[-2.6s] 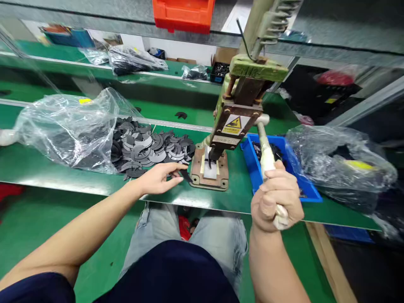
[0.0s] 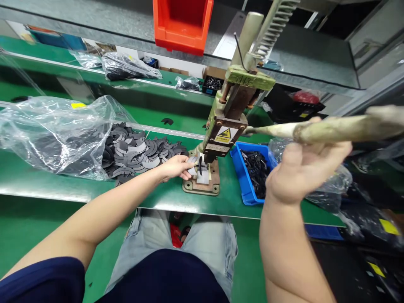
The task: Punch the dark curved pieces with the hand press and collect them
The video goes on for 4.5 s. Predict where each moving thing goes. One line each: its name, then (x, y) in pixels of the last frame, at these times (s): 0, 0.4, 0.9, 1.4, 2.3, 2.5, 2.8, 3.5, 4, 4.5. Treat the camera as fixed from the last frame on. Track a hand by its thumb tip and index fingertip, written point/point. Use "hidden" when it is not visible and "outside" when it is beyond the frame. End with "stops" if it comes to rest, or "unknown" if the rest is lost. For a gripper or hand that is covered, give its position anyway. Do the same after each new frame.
black clip with curved piece: (201, 165) (202, 192) (205, 199) (200, 193) (242, 146) hidden hidden hidden hidden hidden
dark curved piece: (192, 165) (191, 190) (194, 195) (195, 200) hidden hidden hidden hidden hidden hidden
black plastic clip: hidden hidden hidden hidden hidden hidden hidden (267, 178) (218, 210) (208, 209)
left hand: (200, 165)/(190, 166) (199, 190)/(186, 191) (205, 196)/(193, 196) (199, 194)/(186, 198) (188, 205)/(181, 209) (188, 206)/(181, 210) (188, 206)/(181, 210) (189, 208)/(182, 211) (210, 218)/(211, 209) (208, 213)/(207, 210)
right hand: (294, 151)/(326, 129) (194, 194)/(196, 190) (202, 199)/(200, 197) (200, 203)/(197, 201) (244, 147)/(243, 147) (252, 128)/(258, 124) (255, 155)/(260, 152) (266, 177)/(267, 176) (229, 205)/(218, 201) (216, 203)/(207, 201)

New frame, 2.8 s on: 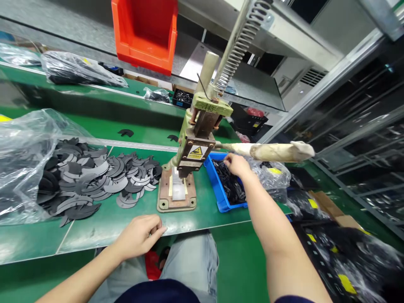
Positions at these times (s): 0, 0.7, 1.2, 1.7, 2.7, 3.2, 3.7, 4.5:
press lever with taped handle: (266, 151) (266, 151) (266, 151) (266, 151) (266, 151) (237, 176) (222, 178) (220, 178)
black plastic clip: hidden (234, 182) (194, 225) (184, 227) (175, 181) (177, 180) hidden hidden
left hand: (163, 227)/(156, 233) (164, 229)/(157, 234) (187, 236)/(187, 226) (185, 233)/(183, 228) (171, 184)/(171, 184) (173, 181)/(176, 182) (156, 208)/(157, 201) (131, 237)/(134, 211)
right hand: (223, 162)/(226, 159) (233, 181)/(233, 180) (204, 218)/(194, 215) (192, 219)/(182, 218) (248, 186)/(256, 168) (244, 191)/(244, 201) (221, 211)/(222, 217) (220, 211)/(222, 216)

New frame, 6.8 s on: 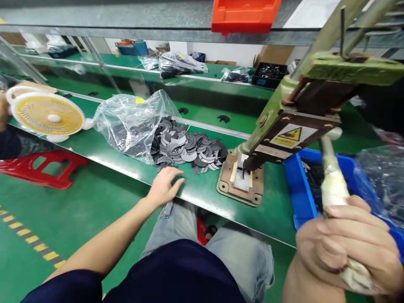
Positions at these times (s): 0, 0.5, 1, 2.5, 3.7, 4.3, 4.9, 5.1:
press lever with taped handle: (334, 185) (337, 189) (342, 191) (340, 191) hidden hidden hidden hidden
black plastic clip: (243, 171) (243, 171) (243, 171) (243, 171) (245, 207) (242, 207) (247, 213) (246, 215)
dark curved piece: (243, 173) (243, 173) (243, 173) (243, 173) (244, 208) (235, 205) (240, 218) (240, 216)
dark curved piece: hidden (178, 161) (194, 157) (238, 165) (230, 200) (225, 203) (244, 204) hidden
left hand: (182, 180)/(185, 174) (177, 167)/(181, 162) (195, 160)/(192, 160) (243, 169)/(232, 168) (242, 206)/(226, 204) (235, 192)/(225, 189) (243, 205)/(237, 199) (239, 210)/(231, 209)
right hand: (329, 246)/(328, 246) (327, 244)/(329, 246) (331, 241)/(326, 246) (340, 246)/(332, 254) (235, 205)/(235, 203) (240, 214)/(238, 207) (248, 219)/(245, 213) (251, 217)/(245, 211)

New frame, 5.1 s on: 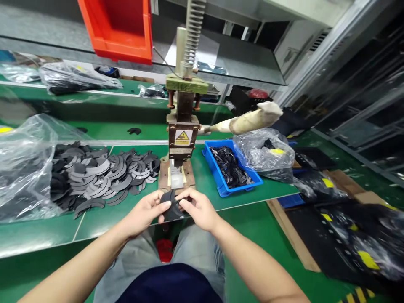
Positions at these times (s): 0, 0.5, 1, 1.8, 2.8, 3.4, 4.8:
press lever with taped handle: (243, 123) (243, 123) (243, 123) (243, 123) (243, 123) (243, 123) (211, 157)
black plastic clip: (178, 203) (206, 153) hidden hidden (204, 137) hidden hidden
dark curved piece: (170, 206) (202, 153) hidden hidden (204, 137) hidden hidden
black plastic clip: hidden hidden hidden (229, 167) (182, 213) (171, 171) hidden
left hand: (170, 203)/(167, 205) (170, 217)/(163, 222) (168, 217)/(162, 221) (169, 217)/(163, 221) (180, 216)/(180, 213) (167, 173)/(165, 170) (88, 208)/(91, 196)
right hand: (180, 202)/(176, 200) (204, 151)/(205, 150) (220, 150)/(223, 146) (228, 166)/(229, 164) (188, 211)/(182, 208) (254, 150)/(248, 132) (208, 191)/(213, 197)

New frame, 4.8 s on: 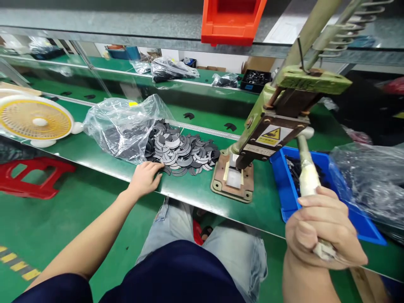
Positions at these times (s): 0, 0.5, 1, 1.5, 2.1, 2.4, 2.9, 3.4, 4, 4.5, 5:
press lever with taped handle: (309, 177) (311, 180) (312, 180) (314, 182) (316, 182) (316, 183) (316, 184) (311, 176) (313, 179) stops
dark curved piece: (162, 169) (191, 173) (216, 167) (235, 163) (232, 169) (232, 169) (233, 171) (236, 171) stops
dark curved piece: hidden hidden hidden hidden hidden hidden hidden hidden (189, 156) (216, 170) (227, 163)
left hand: (162, 174)/(165, 166) (187, 175)/(190, 173) (218, 169)/(211, 170) (239, 170)/(232, 167) (237, 171)/(234, 169) (238, 170)/(232, 170) (239, 169)/(235, 168) (193, 182)/(194, 178) (188, 160)/(192, 158) (221, 167)/(219, 165) (233, 166)/(226, 167)
right hand: (297, 220)/(298, 230) (299, 221)/(300, 232) (300, 223)/(300, 232) (302, 225)/(300, 233) (306, 224)/(302, 234) (304, 224)/(302, 235) (306, 224)/(302, 233) (305, 221)/(302, 230) stops

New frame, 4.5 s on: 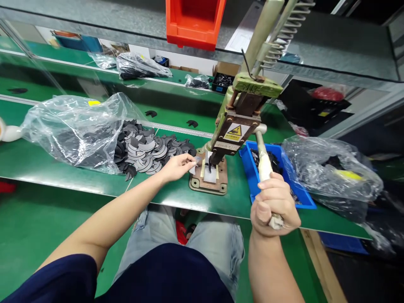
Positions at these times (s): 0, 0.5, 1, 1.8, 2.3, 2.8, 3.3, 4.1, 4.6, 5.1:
press lever with taped handle: (265, 165) (265, 167) (265, 165) (351, 128) stops
black plastic clip: (210, 166) (210, 166) (210, 166) (209, 182) (213, 194) (208, 193) (212, 197) (251, 158) hidden hidden
dark curved piece: (210, 167) (210, 167) (210, 167) (207, 182) (208, 194) (206, 193) (209, 199) (249, 157) hidden hidden
dark curved piece: (193, 167) (203, 160) (203, 160) (196, 180) (199, 192) (203, 199) (207, 193) hidden hidden hidden
left hand: (197, 164)/(195, 162) (208, 162)/(202, 163) (208, 163)/(199, 163) (205, 178)/(193, 179) (212, 190)/(197, 191) (209, 192)/(194, 196) (214, 192)/(209, 189) (204, 220)/(198, 221) stops
right hand: (260, 200)/(261, 209) (259, 200)/(262, 209) (261, 201)/(260, 209) (212, 187)/(215, 178) (207, 195)/(206, 192) (209, 201)/(207, 199) (216, 203)/(215, 199) (253, 154)/(254, 154) unknown

